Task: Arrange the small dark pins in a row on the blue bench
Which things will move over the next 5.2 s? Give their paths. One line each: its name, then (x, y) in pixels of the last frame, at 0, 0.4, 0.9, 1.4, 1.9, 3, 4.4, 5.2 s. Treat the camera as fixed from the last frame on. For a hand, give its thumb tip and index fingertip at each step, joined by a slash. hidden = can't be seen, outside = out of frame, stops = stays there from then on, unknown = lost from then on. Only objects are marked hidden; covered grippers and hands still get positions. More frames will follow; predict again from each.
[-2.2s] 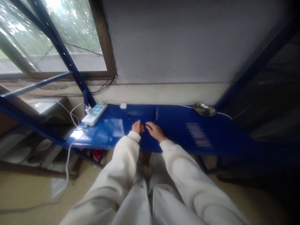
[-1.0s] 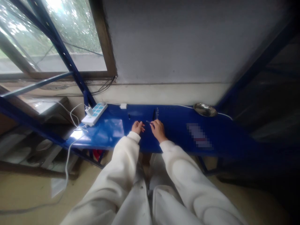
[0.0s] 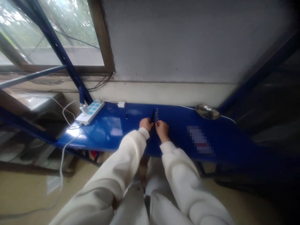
small dark pin: (127, 116) (127, 116) (127, 117) (128, 117) (139, 120) (138, 123) (139, 125) (136, 123)
left hand: (153, 123)/(152, 123) (153, 124)/(151, 123) (138, 117)/(137, 112) (129, 117)/(129, 117) (136, 121)/(137, 120) (138, 120)/(138, 126) (139, 122)/(137, 124) (136, 119)/(134, 123)
right hand: (156, 123)/(156, 123) (156, 123)/(156, 123) (157, 123)/(159, 120) (160, 121)/(159, 120) (145, 124)/(145, 121) (145, 125)/(144, 126) (143, 127)/(141, 125) (147, 127)/(146, 126)

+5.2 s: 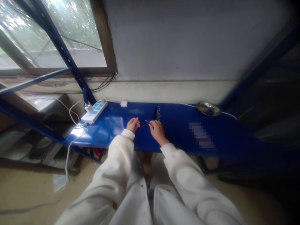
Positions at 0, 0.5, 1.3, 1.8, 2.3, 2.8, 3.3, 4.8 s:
small dark pin: (139, 121) (154, 122) (155, 123) (153, 123) (134, 118) (138, 118) (139, 119) (141, 122)
small silver pin: (147, 121) (157, 123) (158, 123) (158, 123) (151, 120) (143, 119) (142, 121) hidden
left hand: (138, 118)/(137, 121) (155, 123)/(153, 123) (154, 125)/(154, 120) (151, 124)/(151, 123) (134, 119)/(133, 119) (136, 120)/(136, 119) (137, 120)/(137, 119) (141, 122)/(141, 120)
right hand: (150, 124)/(149, 124) (157, 124)/(158, 125) (158, 125)/(159, 125) (158, 124)/(159, 125) (151, 121)/(151, 122) (142, 123)/(143, 124) stops

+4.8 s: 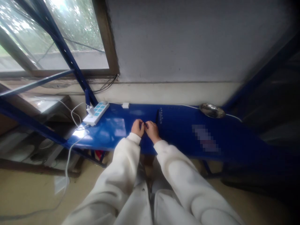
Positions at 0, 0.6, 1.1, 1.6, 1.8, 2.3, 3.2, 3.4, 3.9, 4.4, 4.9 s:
small dark pin: (143, 124) (144, 123) (131, 117) stops
left hand: (143, 124)/(143, 122) (146, 123)/(144, 124) (132, 118)/(130, 118) (131, 118)/(129, 118) (132, 118)/(130, 118) (136, 113)/(133, 111) (156, 126)/(158, 120) (154, 127)/(157, 121) (154, 125)/(154, 125) (152, 123)/(152, 123) (151, 123)/(152, 123)
right hand: (145, 125)/(145, 126) (145, 124)/(145, 125) (147, 124)/(145, 122) (147, 124)/(146, 121) (147, 124)/(146, 121) (148, 123)/(146, 122) (166, 124)/(165, 121) (165, 124)/(164, 121) (161, 123)/(162, 123) (160, 124)/(160, 125) (158, 125)/(159, 126)

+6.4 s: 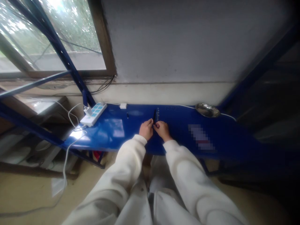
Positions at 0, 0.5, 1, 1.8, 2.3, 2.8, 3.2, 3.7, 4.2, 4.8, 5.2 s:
small dark pin: (154, 124) (154, 124) (155, 123) (152, 123) (134, 116) (132, 116) stops
left hand: (151, 128)/(155, 121) (151, 128)/(155, 122) (153, 127)/(157, 121) (131, 123)/(134, 121) (127, 121)/(130, 121) (126, 121)/(130, 122) (127, 121)/(130, 122) (126, 121)/(130, 122) (142, 122)/(144, 119) (153, 123)/(155, 117) (148, 121)/(147, 120)
right hand: (155, 125)/(156, 127) (155, 125)/(156, 127) (155, 124)/(157, 127) (151, 124)/(152, 126) (134, 119)/(135, 119) (132, 119)/(133, 119) (132, 119)/(132, 119) (133, 119)/(133, 117) (162, 117)/(161, 117) (160, 123)/(160, 120) (158, 122)/(159, 121)

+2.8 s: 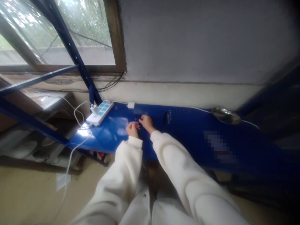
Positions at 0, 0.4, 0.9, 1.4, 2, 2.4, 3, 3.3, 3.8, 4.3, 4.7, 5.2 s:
small dark pin: hidden hidden hidden (165, 120) (164, 121) (158, 122) (153, 120) (153, 121) (155, 122) (158, 123) (160, 123) (161, 125)
small silver pin: hidden hidden hidden (169, 121) (169, 121) (168, 122) (168, 122) (167, 122) (166, 121) (162, 123) (162, 124) hidden
left hand: (135, 123)/(138, 123) (135, 123)/(138, 123) (134, 123)/(138, 123) (151, 124)/(154, 121) (163, 125)/(165, 119) (157, 123)/(157, 122) (152, 122)/(150, 122) (152, 123)/(151, 122) (154, 123)/(153, 122) (156, 124)/(155, 123) (159, 126)/(160, 122) (160, 127)/(160, 125)
right hand: (140, 119)/(140, 120) (140, 119)/(140, 119) (141, 120)/(141, 118) (175, 121)/(173, 120) (170, 126)/(170, 123) (168, 124)/(169, 123) (167, 123)/(169, 123) (167, 123)/(168, 123) (166, 123)/(165, 124) (163, 125)/(163, 127) stops

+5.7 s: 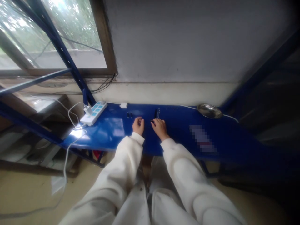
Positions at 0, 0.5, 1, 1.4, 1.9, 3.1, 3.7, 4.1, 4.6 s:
small dark pin: (151, 121) (152, 120) (140, 117) (136, 116) stops
small dark pin: hidden hidden (156, 116) (156, 116) (156, 116) (152, 117) (141, 121) stops
left hand: (143, 120)/(142, 118) (140, 119)/(141, 121) (132, 120)/(134, 121) (131, 121)/(133, 123) (132, 121)/(134, 123) (152, 119)/(152, 119) (141, 121)/(138, 121) stops
right hand: (152, 122)/(152, 123) (152, 122)/(152, 122) (140, 119)/(140, 119) (137, 119)/(137, 119) (136, 119)/(137, 118) (160, 123)/(158, 120) (155, 121)/(155, 118) (155, 121)/(156, 117) (156, 120)/(154, 119)

